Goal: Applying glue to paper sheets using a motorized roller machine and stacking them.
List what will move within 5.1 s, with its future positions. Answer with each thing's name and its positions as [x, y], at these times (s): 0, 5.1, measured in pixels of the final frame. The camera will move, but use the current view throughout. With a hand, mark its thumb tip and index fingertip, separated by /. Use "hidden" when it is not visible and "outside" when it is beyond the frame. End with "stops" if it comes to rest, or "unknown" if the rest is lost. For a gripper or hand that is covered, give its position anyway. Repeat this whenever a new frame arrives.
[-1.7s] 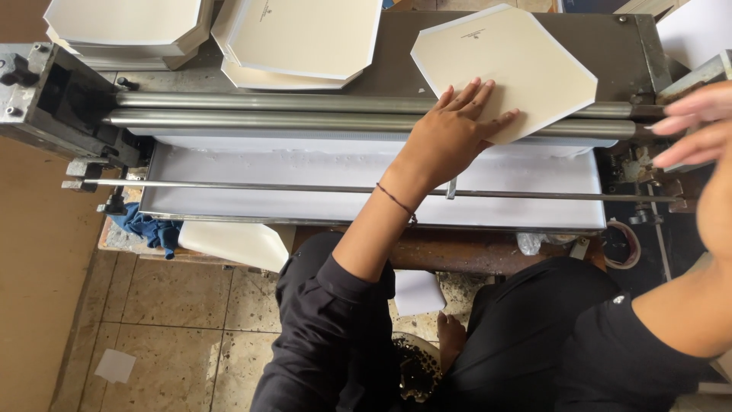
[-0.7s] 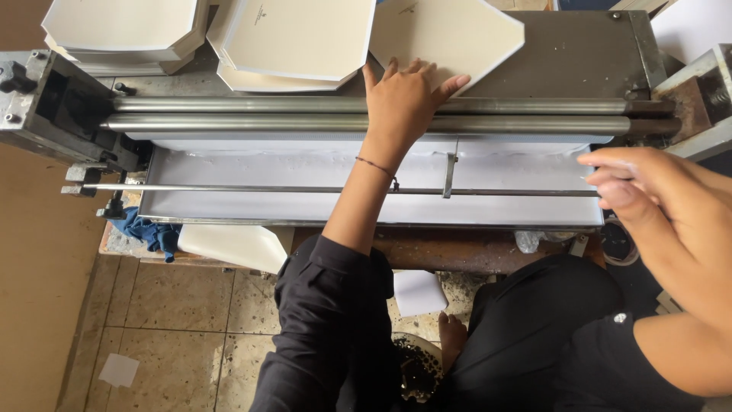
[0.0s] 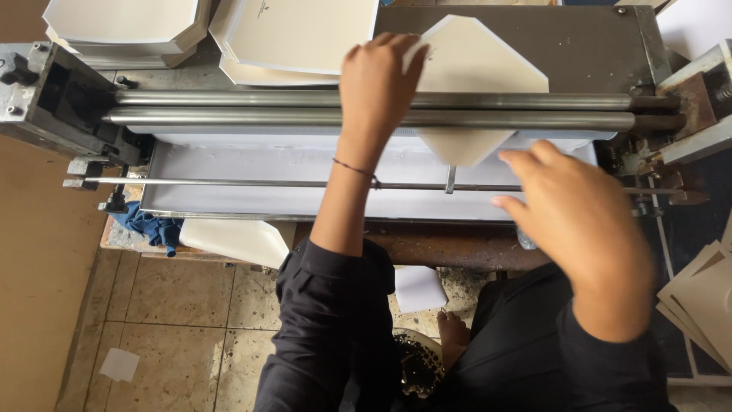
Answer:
cream octagonal paper sheet: [303, 18] [484, 59]
left hand: [421, 48]/[421, 46] [520, 129]/[492, 84]

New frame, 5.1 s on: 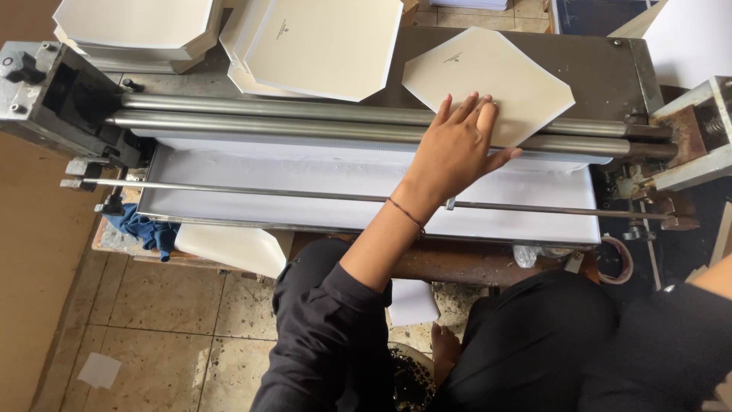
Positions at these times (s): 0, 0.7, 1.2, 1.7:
cream octagonal paper sheet: [488, 88] [459, 59] [481, 95] [479, 162]
left hand: [520, 155]/[494, 110] [494, 123]/[449, 97] [492, 110]/[462, 85] [382, 97]/[364, 59]

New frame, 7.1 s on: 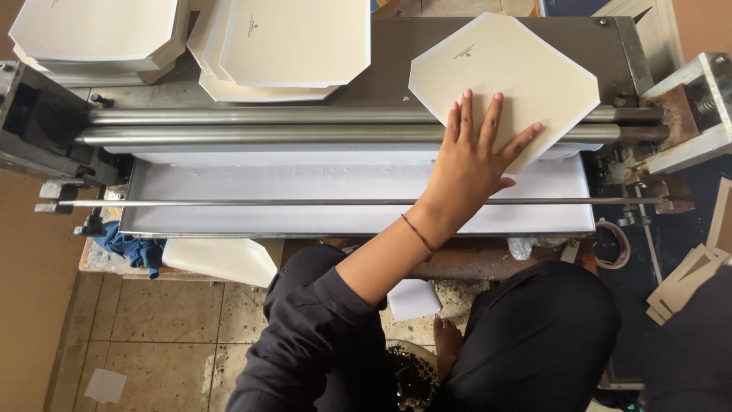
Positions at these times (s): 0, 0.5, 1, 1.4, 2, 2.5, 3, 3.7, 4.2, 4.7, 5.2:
cream octagonal paper sheet: [503, 92] [502, 93] [499, 93] [497, 95] [473, 86] stops
left hand: [511, 186]/[540, 124] [505, 185]/[539, 123] [505, 186]/[537, 124] [504, 173]/[528, 122] [478, 136]/[500, 116] [479, 150]/[499, 109] stops

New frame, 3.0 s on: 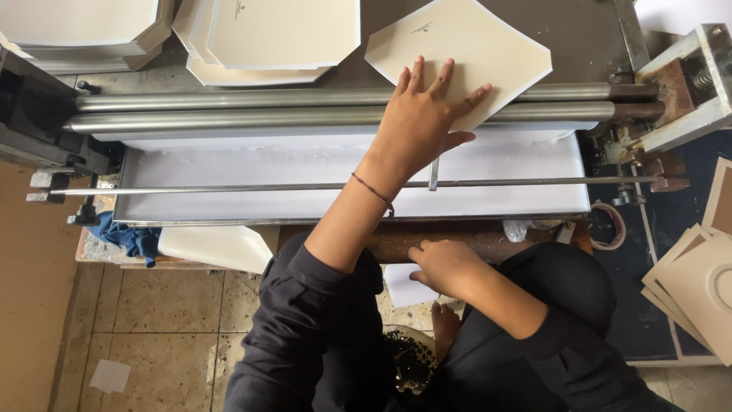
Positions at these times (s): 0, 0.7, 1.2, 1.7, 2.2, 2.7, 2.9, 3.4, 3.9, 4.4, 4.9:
left hand: [472, 135]/[489, 87] [472, 136]/[490, 86] [472, 137]/[489, 87] [473, 138]/[490, 87] [472, 138]/[490, 86] [473, 137]/[491, 86] [474, 138]/[492, 88] [474, 139]/[492, 87] [474, 140]/[492, 88] [474, 147]/[486, 78] [489, 132]/[457, 74]

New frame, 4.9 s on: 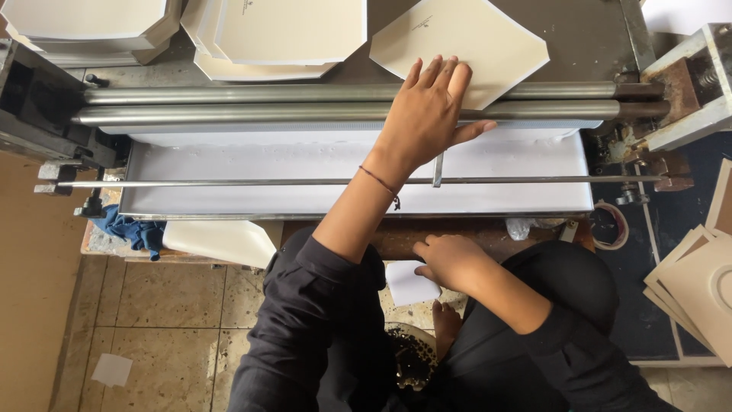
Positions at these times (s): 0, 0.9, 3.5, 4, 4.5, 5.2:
cream octagonal paper sheet: [460, 50] [439, 26] hidden hidden hidden hidden
cream octagonal paper sheet: [293, 11] [293, 11] [304, 17] [298, 21] [447, 22] [447, 29]
left hand: [495, 128]/[463, 71] [480, 99]/[426, 72] [351, 44]/[347, 45] [330, 51]/[349, 3] [457, 76]/[447, 41] [472, 86]/[439, 46]
right hand: [417, 269]/[423, 257] [409, 260]/[411, 249] unknown

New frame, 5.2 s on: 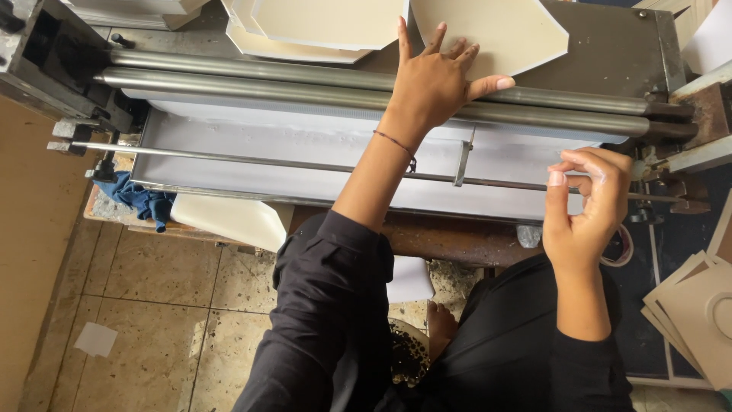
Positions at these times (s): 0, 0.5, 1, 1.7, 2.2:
cream octagonal paper sheet: [486, 27] [486, 30] [492, 67] [495, 162] [613, 142]
cream octagonal paper sheet: [327, 8] [327, 8] [327, 8] [327, 8] [387, 14]
left hand: [504, 88]/[472, 44] [506, 84]/[471, 47] [515, 76]/[482, 47] [369, 39]/[381, 8] [454, 18]/[445, 23]
right hand: [563, 173]/[568, 157] [554, 172]/[552, 158] [537, 173]/[536, 155] [528, 217]/[519, 219] [705, 215]/[708, 205]

